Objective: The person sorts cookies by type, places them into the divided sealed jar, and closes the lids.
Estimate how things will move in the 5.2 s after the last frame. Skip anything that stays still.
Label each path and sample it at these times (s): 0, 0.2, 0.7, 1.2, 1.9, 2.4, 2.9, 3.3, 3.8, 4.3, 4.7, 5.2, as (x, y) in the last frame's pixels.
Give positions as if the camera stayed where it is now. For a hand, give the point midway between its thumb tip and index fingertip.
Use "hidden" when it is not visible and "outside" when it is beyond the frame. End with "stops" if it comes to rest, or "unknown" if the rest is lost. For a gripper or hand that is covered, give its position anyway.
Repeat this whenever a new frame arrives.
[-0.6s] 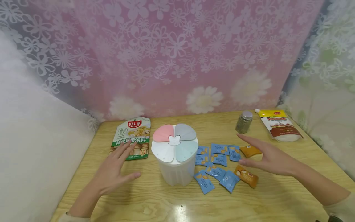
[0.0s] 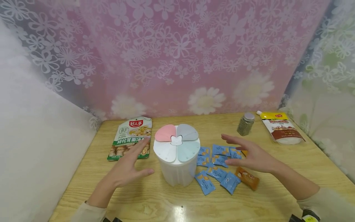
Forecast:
left hand: (156, 153) (160, 152) (167, 152) (172, 154) (164, 147) (172, 149) (168, 139) (167, 138) stops
right hand: (227, 147) (220, 147) (201, 144) (196, 146) (196, 146) (191, 146) (193, 144) (193, 144) (207, 140) (228, 142) (241, 144) (250, 148)

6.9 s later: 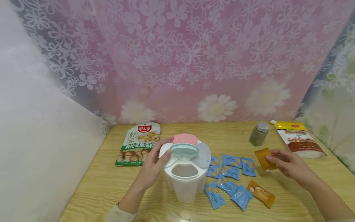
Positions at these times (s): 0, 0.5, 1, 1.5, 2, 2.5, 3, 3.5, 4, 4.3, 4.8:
orange cookie packet: (266, 159) (257, 157) (241, 155) (204, 154) (189, 165) hidden hidden hidden hidden hidden hidden
right hand: (270, 156) (265, 156) (251, 154) (218, 153) (202, 161) (202, 162) (219, 161) (240, 167) (255, 175) (258, 179) (258, 184)

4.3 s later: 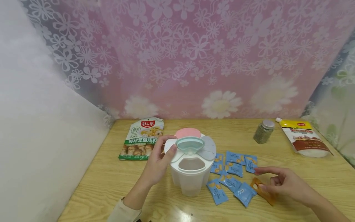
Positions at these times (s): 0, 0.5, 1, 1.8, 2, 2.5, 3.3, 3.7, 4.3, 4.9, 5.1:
orange cookie packet: (263, 191) (263, 191) (264, 187) (266, 174) (263, 173) (243, 160) (204, 151) (197, 157) hidden hidden hidden
left hand: (180, 142) (179, 142) (179, 142) (179, 142) (179, 142) (179, 142) (179, 142) (179, 141) (181, 142) (186, 149) (186, 150)
right hand: (262, 177) (262, 182) (265, 182) (272, 171) (268, 170) (249, 157) (214, 151) (208, 157) (207, 149) stops

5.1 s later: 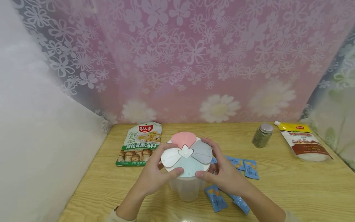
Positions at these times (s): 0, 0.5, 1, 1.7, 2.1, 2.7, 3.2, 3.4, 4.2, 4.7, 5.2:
left hand: (183, 157) (183, 157) (172, 149) (178, 153) (179, 161) (175, 147) stops
right hand: (203, 154) (203, 156) (211, 154) (202, 159) (202, 158) (204, 157) (215, 155) (223, 156) (247, 161) (250, 162) (251, 163)

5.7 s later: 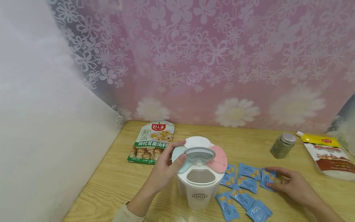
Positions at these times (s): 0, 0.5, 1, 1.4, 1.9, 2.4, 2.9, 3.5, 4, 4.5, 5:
blue cookie packet: (268, 179) (268, 184) (266, 181) (260, 178) (245, 177) (215, 164) (203, 169) (199, 174) (197, 177) stops
right hand: (268, 175) (272, 173) (273, 170) (269, 168) (255, 164) (223, 151) (209, 155) (206, 160) (214, 166) (230, 166) (244, 169)

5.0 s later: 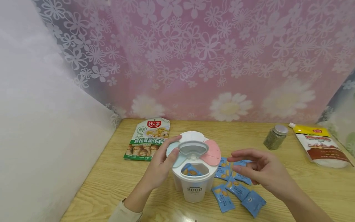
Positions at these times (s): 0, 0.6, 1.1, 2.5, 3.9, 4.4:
blue cookie packet: (242, 164) (242, 164) (242, 164) (250, 159) stops
right hand: (238, 161) (242, 160) (247, 156) (255, 159) stops

